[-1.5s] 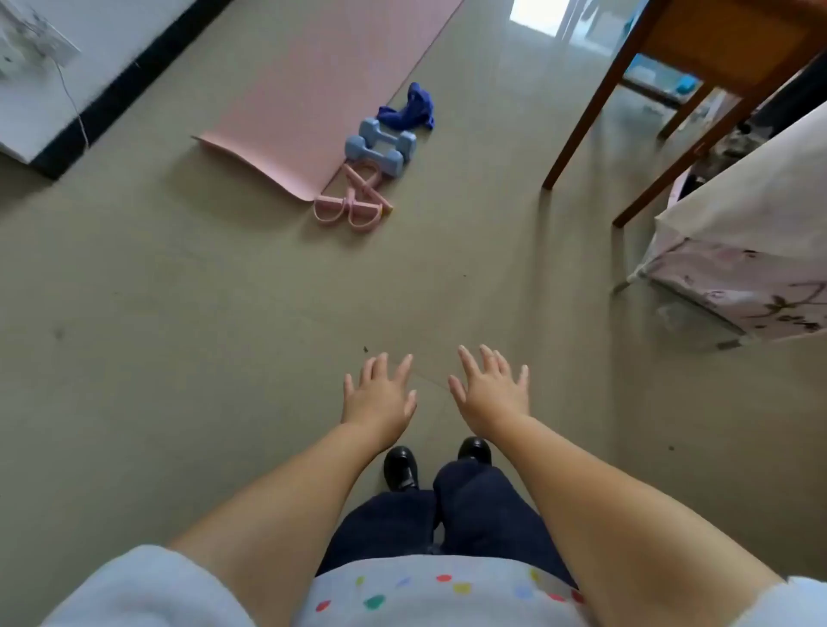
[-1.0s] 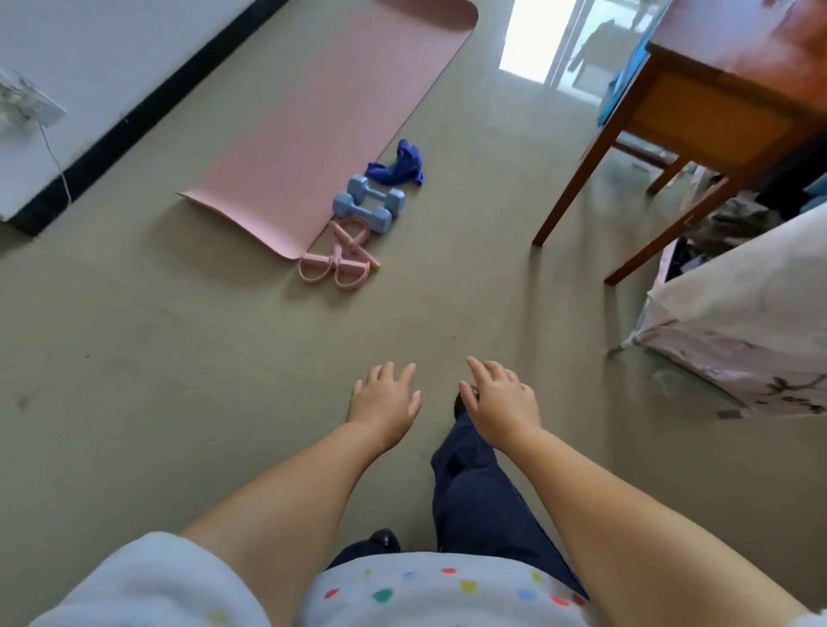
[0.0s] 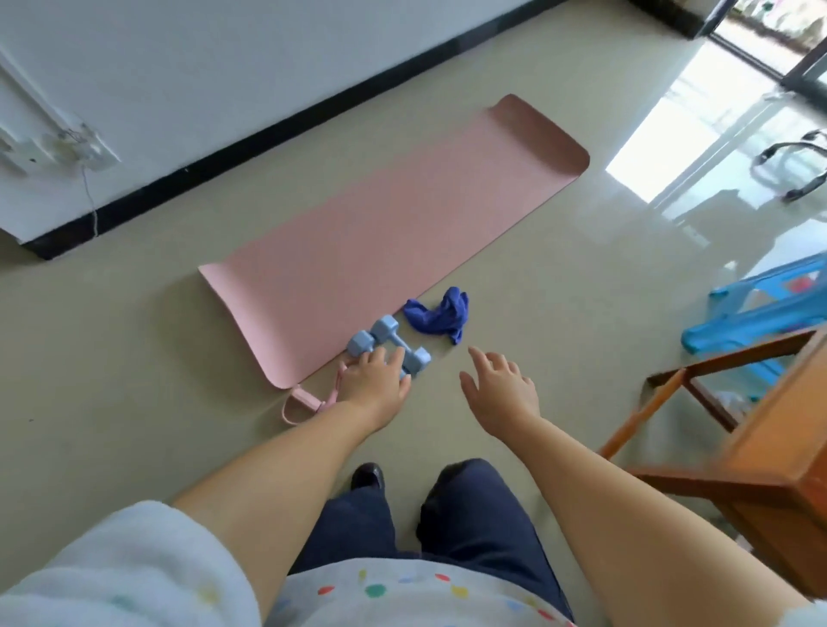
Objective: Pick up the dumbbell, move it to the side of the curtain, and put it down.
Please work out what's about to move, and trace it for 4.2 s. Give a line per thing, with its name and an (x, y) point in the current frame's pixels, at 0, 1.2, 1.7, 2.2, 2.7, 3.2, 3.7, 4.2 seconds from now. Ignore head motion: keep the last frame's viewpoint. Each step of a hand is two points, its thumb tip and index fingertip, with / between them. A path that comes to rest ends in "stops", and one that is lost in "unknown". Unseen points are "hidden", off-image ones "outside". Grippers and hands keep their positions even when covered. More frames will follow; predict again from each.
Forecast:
light blue dumbbell: (371, 353) (371, 353) (379, 363) (393, 359) (424, 280) (469, 250) (620, 197) (720, 150)
light blue dumbbell: (401, 344) (401, 344) (403, 345) (433, 324) (489, 248) (583, 256) (713, 245) (815, 191)
left hand: (405, 374)/(397, 351) (389, 353)/(379, 354) (379, 354)/(379, 359) (394, 355)/(394, 357) (426, 274)/(426, 277) (478, 247)/(477, 244) (632, 197)/(631, 198) (729, 152)/(728, 153)
right hand: (463, 369)/(472, 342) (404, 337)/(405, 335) (393, 344)/(395, 344) (421, 326)/(423, 323) (470, 249)/(476, 246) (563, 245)/(568, 244) (697, 226)/(698, 227) (801, 173)/(801, 173)

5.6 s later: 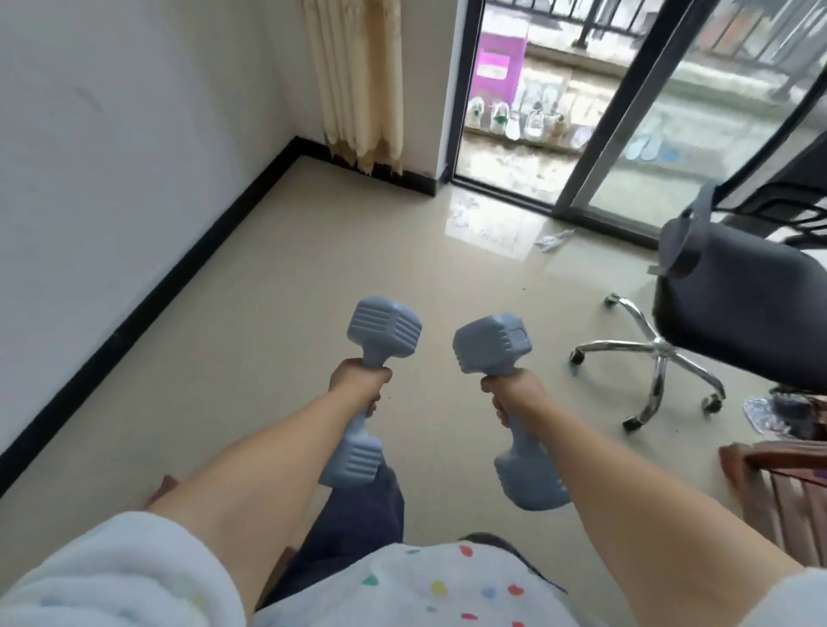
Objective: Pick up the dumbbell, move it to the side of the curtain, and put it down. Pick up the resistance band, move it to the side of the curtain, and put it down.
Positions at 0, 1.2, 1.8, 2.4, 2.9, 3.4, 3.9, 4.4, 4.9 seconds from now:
light blue dumbbell: (367, 390) (360, 84) (383, 183) (400, 207) (404, 209) (405, 185) (405, 185) (405, 185) hidden
light blue dumbbell: (513, 408) (439, 80) (416, 183) (422, 208) (423, 206) (421, 171) (421, 171) (421, 171) hidden
left hand: (383, 380)/(382, 383) (371, 84)/(369, 84) (389, 185)/(388, 183) (406, 206)/(405, 207) (410, 207)/(408, 208) (402, 176)/(403, 179) (402, 101)/(402, 103) (368, 70)/(364, 69) (359, 89)/(345, 100)
right hand: (488, 393)/(492, 396) (433, 87)/(435, 85) (413, 188)/(415, 185) (420, 209)/(420, 207) (422, 209)/(422, 205) (421, 183)/(427, 187) (415, 104)/(420, 107) (395, 72)/(395, 73) (375, 68)/(365, 72)

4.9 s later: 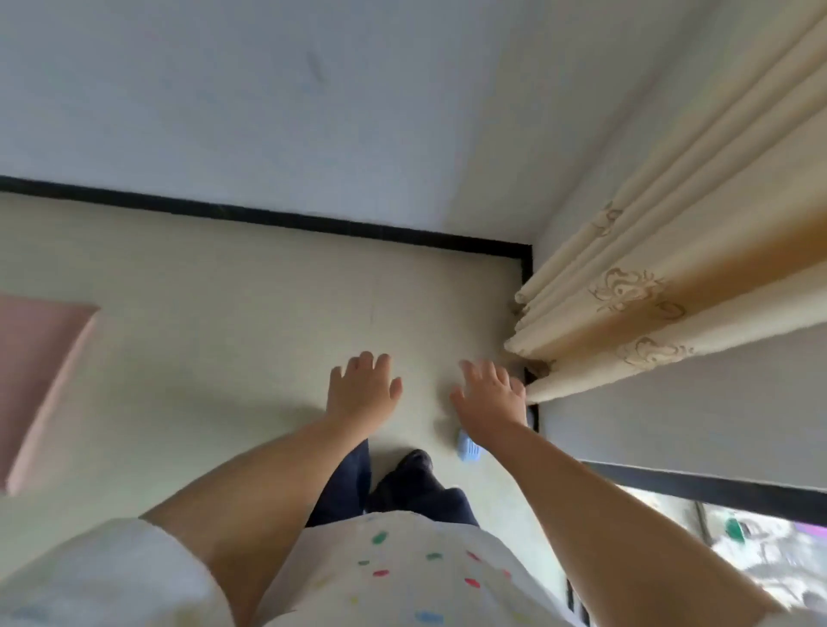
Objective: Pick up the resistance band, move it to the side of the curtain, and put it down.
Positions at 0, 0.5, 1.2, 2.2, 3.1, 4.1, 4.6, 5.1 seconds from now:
left hand: (395, 373)/(383, 354) (114, 579)/(98, 559) outside outside outside outside outside outside
right hand: (456, 382)/(463, 361) (183, 519)/(192, 476) outside outside outside outside outside outside

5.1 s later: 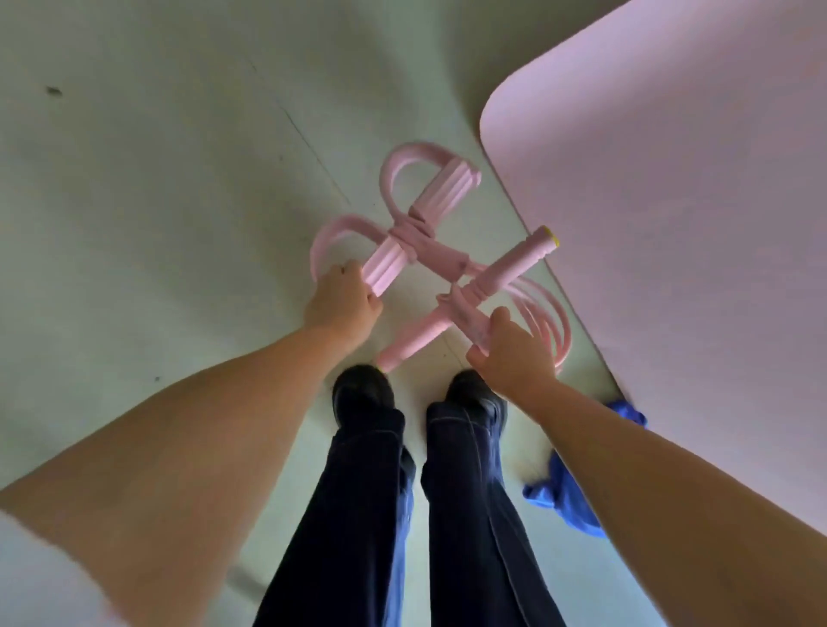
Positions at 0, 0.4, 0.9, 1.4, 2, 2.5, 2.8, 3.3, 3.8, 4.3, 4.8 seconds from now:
pink pedal resistance band: (442, 269) (611, 433) hidden hidden hidden hidden outside outside outside outside outside
left hand: (370, 286)/(356, 272) (365, 476)/(329, 440) unknown
right hand: (474, 341)/(491, 327) (721, 619)/outside unknown

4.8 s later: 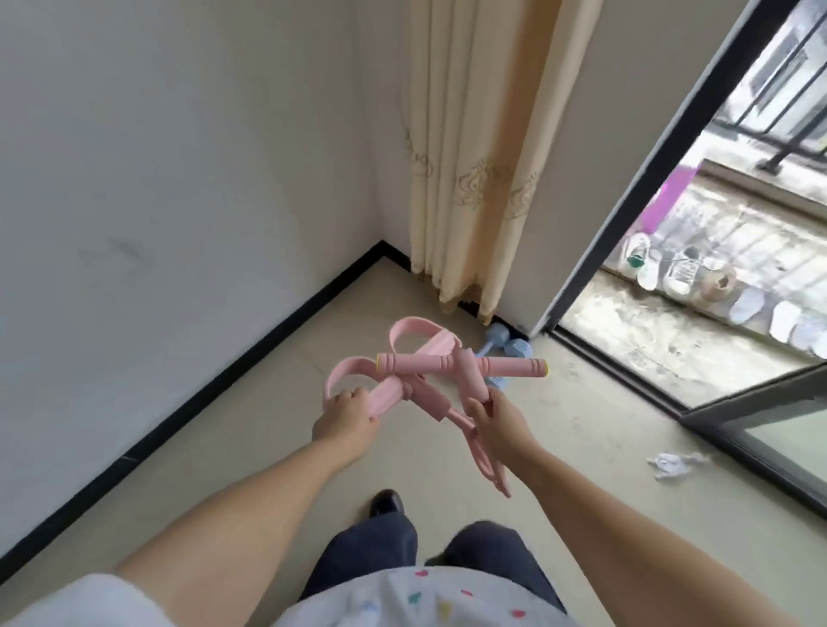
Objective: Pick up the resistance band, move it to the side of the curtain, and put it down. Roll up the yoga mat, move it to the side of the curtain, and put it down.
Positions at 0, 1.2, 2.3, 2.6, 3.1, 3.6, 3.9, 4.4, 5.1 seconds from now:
pink pedal resistance band: (429, 388) (444, 321) (432, 297) (432, 297) (432, 297) hidden hidden hidden hidden
left hand: (370, 409)/(361, 402) (425, 327)/(420, 326) (392, 274)/(395, 274) (365, 264)/(359, 255) (349, 344)/(325, 343) outside outside outside outside
right hand: (472, 400)/(470, 397) (448, 326)/(451, 326) (421, 277)/(428, 272) (415, 257)/(415, 247) (375, 300)/(358, 294) (238, 551)/(210, 555) outside outside outside

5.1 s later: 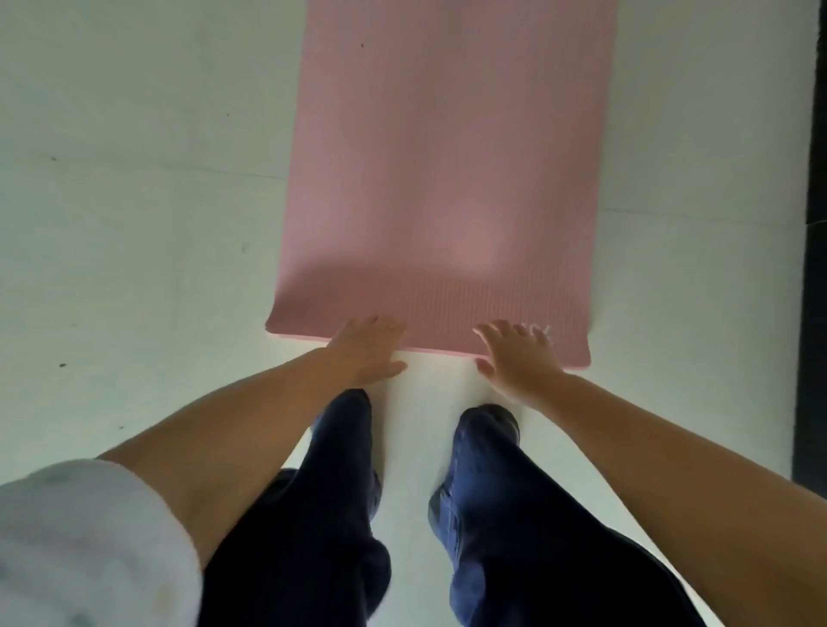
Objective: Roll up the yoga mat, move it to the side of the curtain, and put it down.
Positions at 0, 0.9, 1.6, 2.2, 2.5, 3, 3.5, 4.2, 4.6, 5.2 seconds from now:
pink yoga mat: (442, 175) (437, 199) (439, 202) (438, 194) (439, 197) (438, 195) (441, 201) (442, 186) (438, 207) (430, 220)
left hand: (402, 358)/(403, 323) (404, 319)/(431, 293) (392, 327)/(411, 293) (408, 290)/(395, 286) (408, 295)/(400, 270) (409, 288)/(393, 284) (403, 331)/(422, 290) (375, 277)/(404, 236) (364, 305)/(385, 276) (383, 294)/(374, 265)
right hand: (476, 358)/(475, 322) (479, 300)/(471, 293) (473, 312)/(444, 298) (469, 295)/(475, 277) (465, 296)/(473, 284) (461, 284)/(477, 287) (461, 279)/(475, 276) (481, 279)/(459, 247) (473, 310)/(451, 278) (468, 290)/(463, 270)

